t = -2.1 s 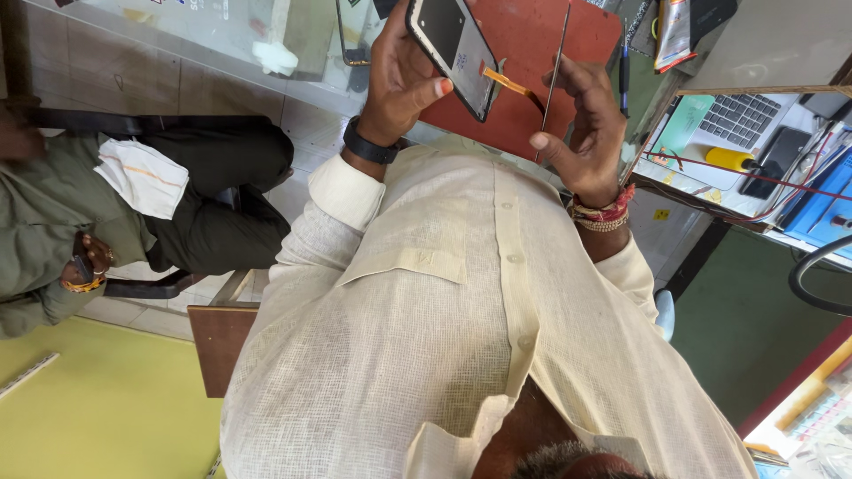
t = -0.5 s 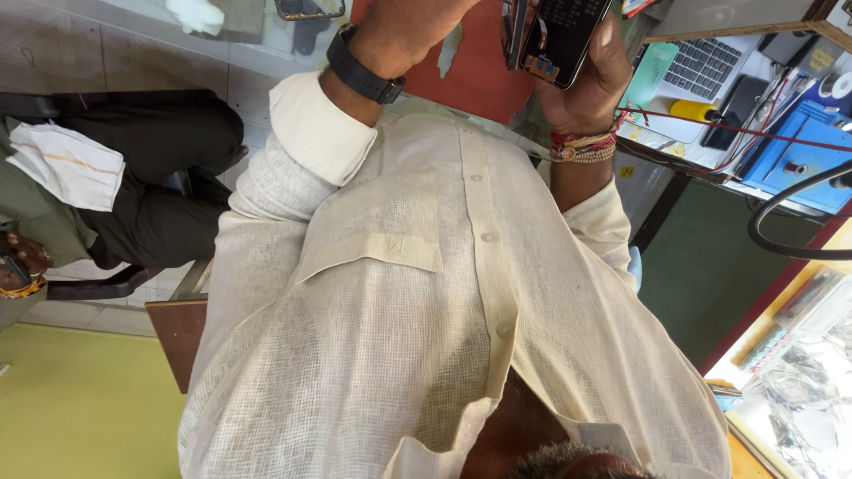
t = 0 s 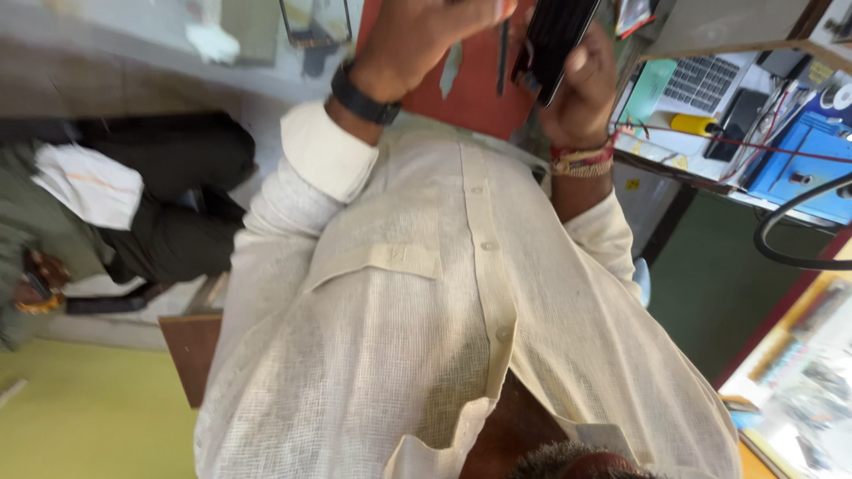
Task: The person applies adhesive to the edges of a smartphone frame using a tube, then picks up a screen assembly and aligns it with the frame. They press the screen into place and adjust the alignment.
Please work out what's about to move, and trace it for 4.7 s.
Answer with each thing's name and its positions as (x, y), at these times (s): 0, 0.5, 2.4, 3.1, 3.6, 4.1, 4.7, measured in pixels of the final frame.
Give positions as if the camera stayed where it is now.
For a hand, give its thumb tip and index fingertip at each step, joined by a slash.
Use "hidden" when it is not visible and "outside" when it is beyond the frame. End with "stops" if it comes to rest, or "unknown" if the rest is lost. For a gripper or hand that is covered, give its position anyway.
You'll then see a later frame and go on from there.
smartphone frame with exposed internals: (505, 40) outside (492, 63) (490, 63) (490, 63) hidden hidden
black screen assembly with printed film: (559, 37) (564, 8) (514, 62) (509, 61) (507, 62) (475, 51) (457, 9)
left hand: (503, 27)/outside (482, 50)/outside (473, 71)/(473, 33) (476, 71)/(478, 40) (477, 65)/(475, 51) (428, 34)/(445, 29) outside
right hand: (581, 58)/(543, 18) (546, 90)/outside (499, 97)/(521, 34) (494, 100)/(515, 30) (489, 100)/(513, 30) unknown

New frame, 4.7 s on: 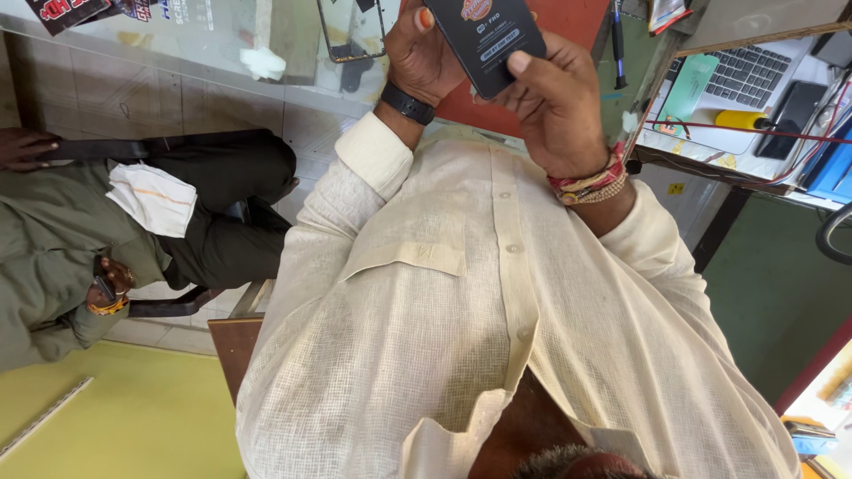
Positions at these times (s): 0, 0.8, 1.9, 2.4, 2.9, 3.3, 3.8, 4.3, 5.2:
smartphone frame with exposed internals: hidden hidden hidden hidden hidden hidden hidden (514, 19) (506, 40)
black screen assembly with printed film: (479, 24) (474, 28) (485, 25) (489, 28) (488, 48) (491, 63) (509, 59) hidden hidden
left hand: (426, 18)/outside (420, 27)/(444, 6) outside/(458, 5) (477, 1)/(460, 15) (452, 22)/(440, 37) (445, 43)/(441, 52) (459, 55)/(452, 49) unknown
right hand: (520, 56)/(501, 63) (503, 67)/(491, 52) (502, 73)/(507, 46) (504, 69)/(501, 46) (542, 61)/(547, 47) (552, 62)/(561, 34) (564, 54)/(580, 36) (581, 46)/(586, 43) (560, 73)/(574, 68)

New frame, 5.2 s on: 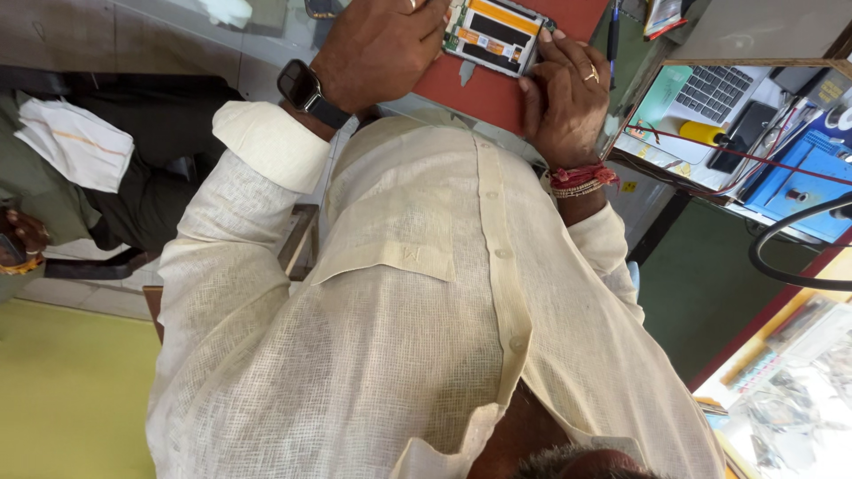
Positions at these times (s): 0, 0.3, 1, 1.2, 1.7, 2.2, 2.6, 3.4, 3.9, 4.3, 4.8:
smartphone frame with exposed internals: (477, 27) (480, 28) (455, 13) (455, 14) (457, 17) (457, 17) (458, 13) (458, 9) (459, 11) stops
left hand: (432, 40)/(432, 27) (450, 60)/(456, 12) (423, 39)/outside (422, 39)/outside (424, 38)/outside (426, 41)/outside (427, 42)/outside (427, 49)/outside (430, 52)/(445, 7) stops
right hand: (525, 73)/(539, 70) (535, 66)/(538, 68) (474, 37)/(478, 34) (476, 33)/(473, 29) (476, 38)/(470, 33) (479, 41)/(460, 24) (489, 47)/(462, 24) (484, 43)/(461, 21) (481, 44)/(467, 27) (479, 49)/(461, 24) (479, 52)/(463, 27)

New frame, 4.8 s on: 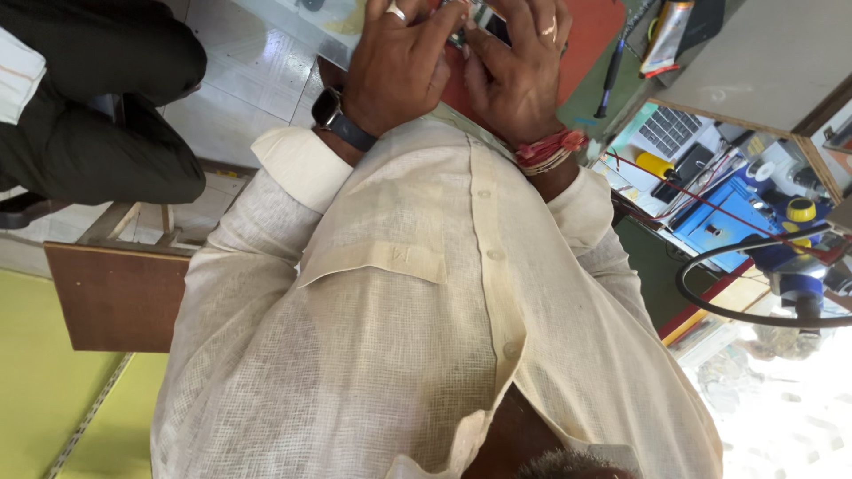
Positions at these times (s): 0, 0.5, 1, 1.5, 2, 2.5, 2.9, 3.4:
smartphone frame with exposed internals: (474, 13) (478, 25) (467, 20) (481, 35) (477, 29) stops
left hand: (436, 45)/outside (432, 41)/outside (430, 46)/(456, 0) (451, 41)/(464, 18) (455, 38)/(455, 36) (455, 39)/(454, 37) (451, 38)/(460, 32) (454, 62)/(461, 51)
right hand: (480, 53)/(471, 25) (513, 58)/(500, 37) (484, 53)/(470, 28) (551, 78)/(545, 65) (514, 85)/(503, 69) (513, 85)/(501, 65) (515, 78)/(495, 60) (513, 66)/(486, 41)

